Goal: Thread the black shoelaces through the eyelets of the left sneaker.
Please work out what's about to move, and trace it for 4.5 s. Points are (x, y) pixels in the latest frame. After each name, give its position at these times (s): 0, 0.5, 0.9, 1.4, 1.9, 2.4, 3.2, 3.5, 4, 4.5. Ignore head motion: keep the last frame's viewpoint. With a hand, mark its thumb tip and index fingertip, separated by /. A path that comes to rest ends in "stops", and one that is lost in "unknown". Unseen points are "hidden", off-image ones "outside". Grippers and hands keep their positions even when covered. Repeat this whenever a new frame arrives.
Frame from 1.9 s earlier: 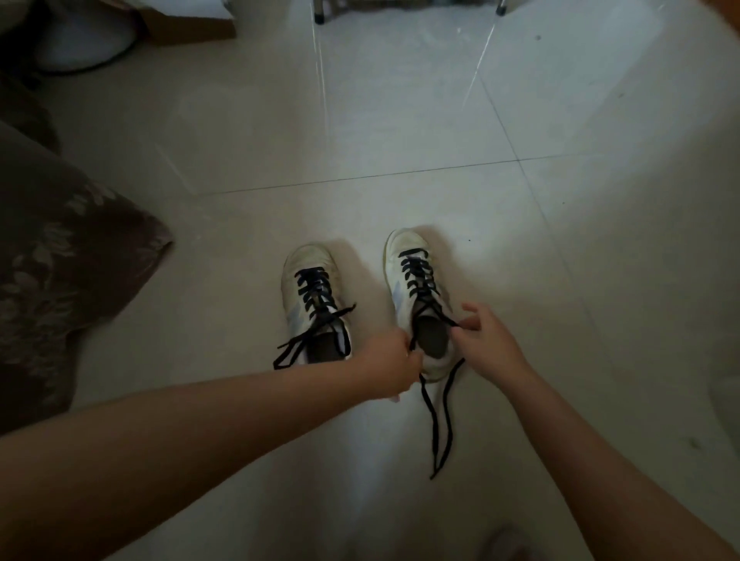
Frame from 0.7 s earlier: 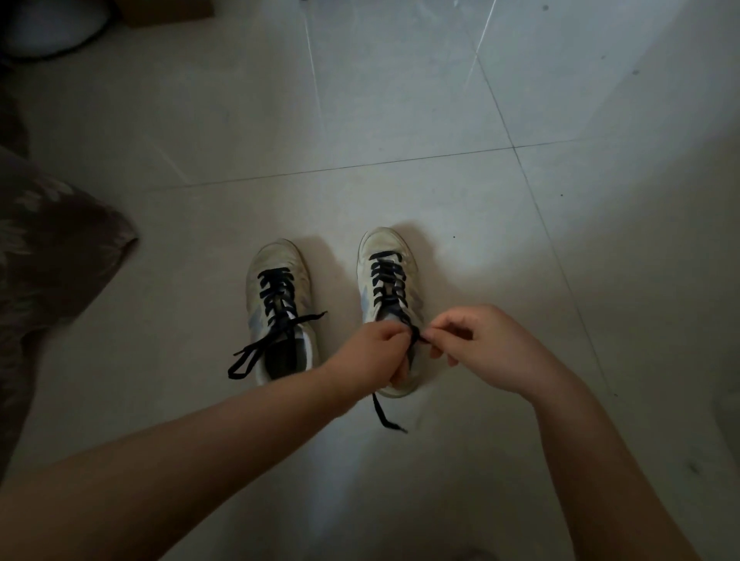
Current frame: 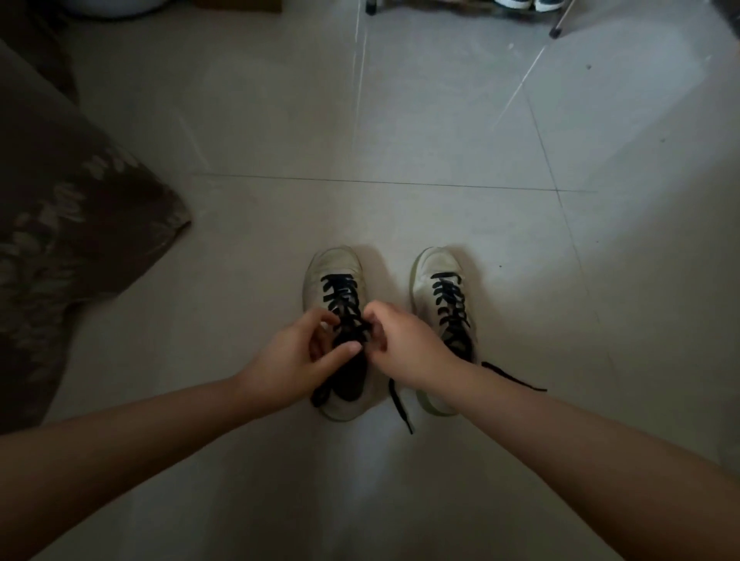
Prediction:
white sneaker with black laces: (341, 330) (336, 333) (338, 333) (343, 328) (312, 367) (312, 381) (306, 374) stops
left hand: (359, 347)/(342, 325) (269, 330)/(264, 340) (207, 302)/(194, 302) (326, 335)/(321, 279) (284, 397)/(289, 346) (274, 373)/(302, 346) (291, 367)/(294, 342) (293, 370)/(295, 343) stops
right hand: (364, 340)/(360, 320) (443, 263)/(443, 270) (411, 347)/(427, 363) (345, 345)/(357, 277) (276, 427)/(325, 341) (325, 332)/(343, 343) (343, 335)/(338, 335) (323, 331)/(332, 329) (333, 331)/(331, 335) (338, 335)/(345, 339)

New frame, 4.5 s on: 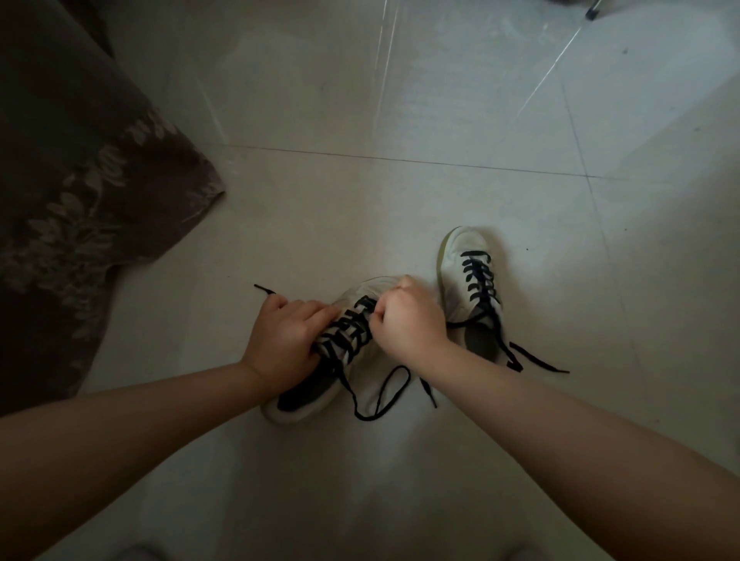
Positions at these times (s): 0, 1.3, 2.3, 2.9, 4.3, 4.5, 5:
white sneaker with black laces: (340, 345) (344, 345) (346, 345) (345, 342) (360, 333) (362, 336) (360, 328)
left hand: (327, 341)/(332, 314) (326, 342)/(326, 326) (331, 343)/(330, 324) (337, 340)/(334, 320) (355, 354)/(347, 335) (352, 353)/(349, 282) (326, 338)/(336, 293)
right hand: (372, 306)/(378, 310) (361, 317)/(368, 316) (363, 317)/(377, 326) (379, 316)/(377, 327) (348, 344)/(384, 303) (355, 354)/(387, 292) (391, 344)/(384, 289)

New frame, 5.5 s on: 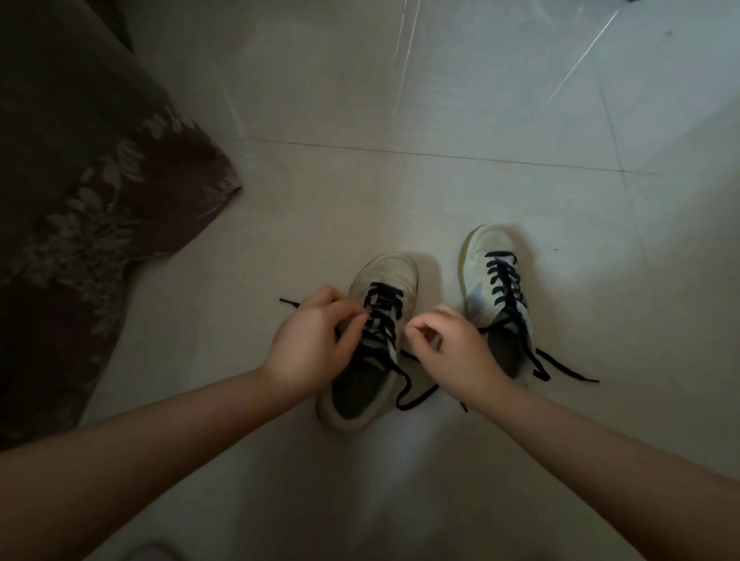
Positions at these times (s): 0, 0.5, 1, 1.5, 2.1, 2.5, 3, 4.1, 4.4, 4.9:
white sneaker with black laces: (373, 340) (371, 346) (369, 338) (372, 341) (374, 347) (375, 349) (377, 356) (389, 332) (394, 314) (398, 314)
left hand: (365, 316)/(366, 309) (364, 309)/(362, 309) (346, 307)/(344, 309) (353, 314)/(352, 316) (355, 317)/(355, 323) (368, 326)/(368, 321) (375, 325)/(363, 317) (388, 313)/(376, 317) (361, 284)/(355, 296) (395, 317)/(390, 307)
right hand: (405, 330)/(404, 328) (381, 310)/(380, 312) (389, 308)/(389, 314) (374, 308)/(381, 315) (384, 308)/(386, 319) (392, 321)/(393, 322) (383, 326)/(394, 316) (400, 301)/(405, 300) (414, 287)/(414, 294) (407, 301)/(407, 302)

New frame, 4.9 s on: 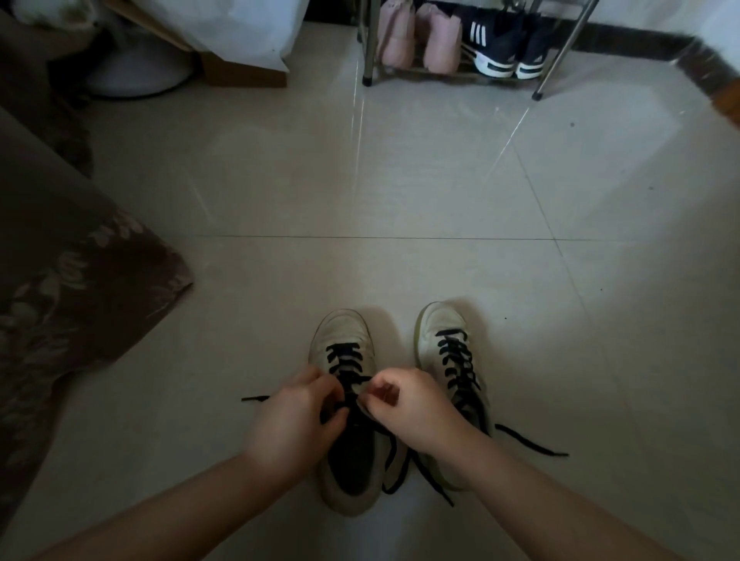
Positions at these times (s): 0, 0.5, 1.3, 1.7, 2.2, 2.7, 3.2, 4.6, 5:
white sneaker with black laces: (350, 407) (328, 404) (333, 408) (334, 409) (338, 410) (336, 409) (335, 412) (327, 402) (333, 387)
left hand: (347, 411)/(341, 401) (318, 389)/(318, 398) (306, 386)/(305, 394) (311, 390)/(310, 397) (283, 401)/(272, 414) (248, 405)/(226, 419) (336, 392)/(343, 419) (293, 379)/(269, 404) (306, 437)/(303, 448)
right hand: (358, 393)/(360, 393) (372, 389)/(368, 394) (362, 390)/(366, 401) (350, 383)/(357, 388) (376, 424)/(385, 439) (402, 422)/(411, 440) (401, 373)/(387, 358) (375, 376)/(373, 376) (310, 410)/(308, 405)

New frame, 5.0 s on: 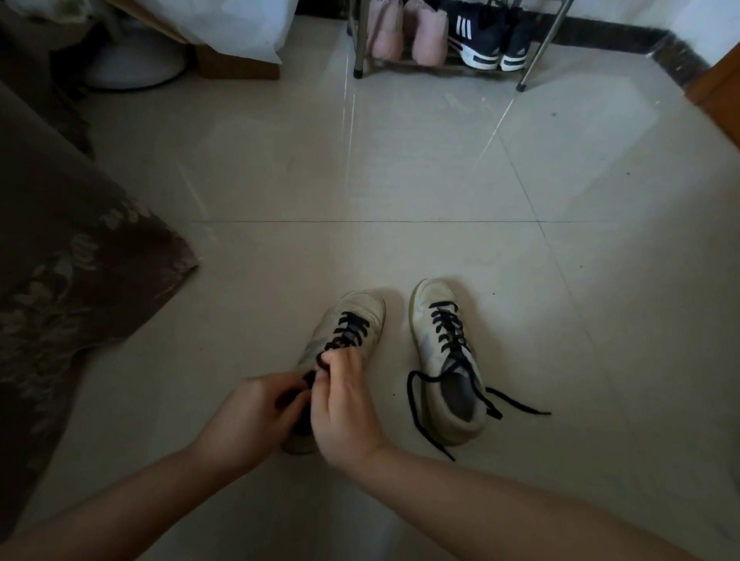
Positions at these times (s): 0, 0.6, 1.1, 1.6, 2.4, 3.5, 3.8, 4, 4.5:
white sneaker with black laces: (446, 361) (452, 356) (442, 381) (437, 386) (435, 395) (436, 399) stops
left hand: (315, 392)/(312, 403) (450, 373)/(433, 354) (423, 380)/(418, 351) (407, 393)/(435, 351) (404, 418)/(427, 356) (440, 345)/(435, 338) (428, 342)/(429, 334) (432, 341)/(430, 340) (435, 350)/(427, 347)
right hand: (318, 369)/(315, 368) (453, 365)/(454, 337) (468, 374)/(464, 381) (451, 356)/(453, 356) (454, 360)/(458, 358) (446, 361)/(456, 361) (439, 364)/(455, 361) stops

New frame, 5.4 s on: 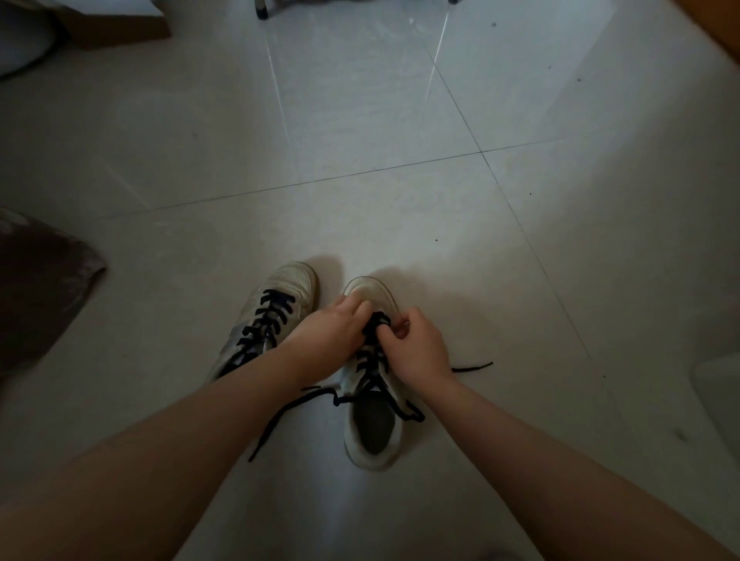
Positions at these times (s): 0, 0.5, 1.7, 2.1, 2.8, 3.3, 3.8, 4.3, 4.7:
white sneaker with black laces: (373, 370) (368, 371) (361, 371) (364, 377) (363, 373) (371, 373) (372, 376) (338, 357) (346, 360)
left hand: (361, 325)/(364, 314) (355, 327)/(347, 328) (344, 316)/(339, 320) (342, 321)/(335, 319) (332, 336)/(327, 340) (341, 329)/(342, 339) (377, 342)/(370, 338) (318, 327)/(314, 328) (343, 334)/(334, 334)
right hand: (379, 323)/(391, 326) (386, 325)/(386, 322) (364, 339)/(369, 334) (367, 338)/(364, 339) (381, 341)/(388, 347) (393, 341)/(399, 349) (374, 344)/(377, 339) (432, 337)/(433, 341) (352, 334)/(355, 330)

